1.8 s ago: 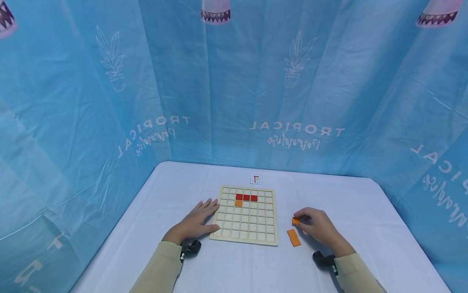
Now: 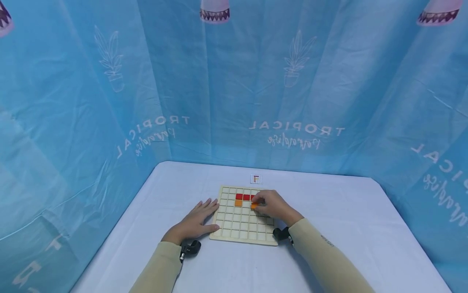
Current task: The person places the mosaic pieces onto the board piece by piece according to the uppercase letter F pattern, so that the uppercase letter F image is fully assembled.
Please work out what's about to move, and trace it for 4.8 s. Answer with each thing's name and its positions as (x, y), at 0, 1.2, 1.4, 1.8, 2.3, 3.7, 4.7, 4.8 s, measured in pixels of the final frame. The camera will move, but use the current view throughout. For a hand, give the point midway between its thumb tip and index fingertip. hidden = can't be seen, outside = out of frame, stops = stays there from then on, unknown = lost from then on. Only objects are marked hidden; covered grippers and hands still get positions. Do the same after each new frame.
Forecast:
orange square tile: (254, 206) (237, 210) stops
orange square tile: (292, 233) (292, 233) (292, 233) (292, 233) (292, 233) (292, 233) (263, 220) (259, 219)
right hand: (248, 205) (231, 209) (231, 209) (238, 209) (271, 209) (282, 231) (256, 219) (250, 219)

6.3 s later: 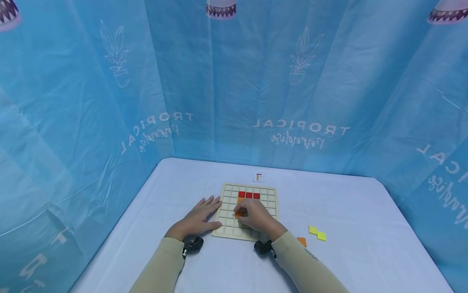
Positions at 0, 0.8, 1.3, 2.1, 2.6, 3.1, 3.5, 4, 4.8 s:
orange square tile: (302, 242) (302, 242) (302, 242) (303, 241) (298, 234) (279, 220) (266, 212) (248, 213) (239, 221)
right hand: (231, 215) (273, 216) (291, 230) (292, 239) (288, 231) (270, 218) (257, 210) (240, 212) (229, 220)

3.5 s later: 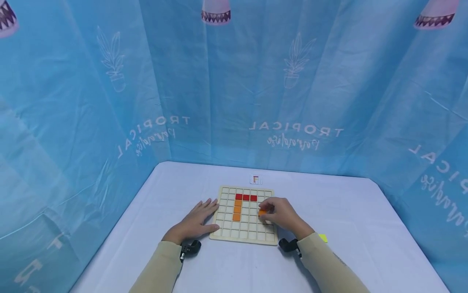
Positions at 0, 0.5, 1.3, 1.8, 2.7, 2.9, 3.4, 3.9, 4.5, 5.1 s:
orange square tile: (263, 213) (245, 215) (236, 223) stops
yellow square tile: (312, 235) (312, 235) (312, 235) (312, 235) (312, 235) (312, 235) (312, 235) (313, 235) (313, 233) (304, 220)
right hand: (254, 212) (237, 214) (226, 222) (227, 223) (266, 207) (280, 207) (302, 225) (304, 233) (302, 232) (294, 219)

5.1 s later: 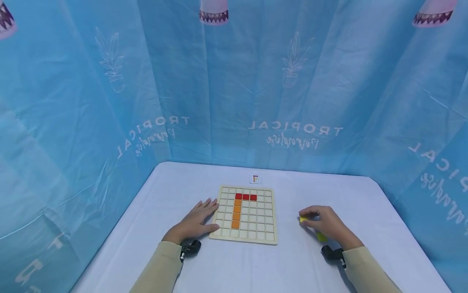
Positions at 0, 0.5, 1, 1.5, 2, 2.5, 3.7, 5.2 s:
yellow square tile: (303, 219) (285, 211) (263, 208) (246, 208) stops
right hand: (294, 218) (277, 210) (255, 208) (239, 208) (236, 209) (236, 209) (275, 198) (310, 235)

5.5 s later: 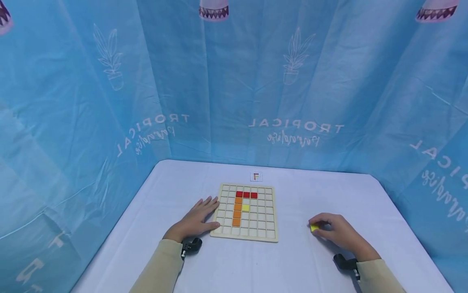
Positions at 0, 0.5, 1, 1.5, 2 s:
yellow square tile: (314, 228) (294, 215) (270, 209) (254, 207) (252, 207)
right hand: (304, 227) (285, 214) (261, 207) (246, 207) (244, 207)

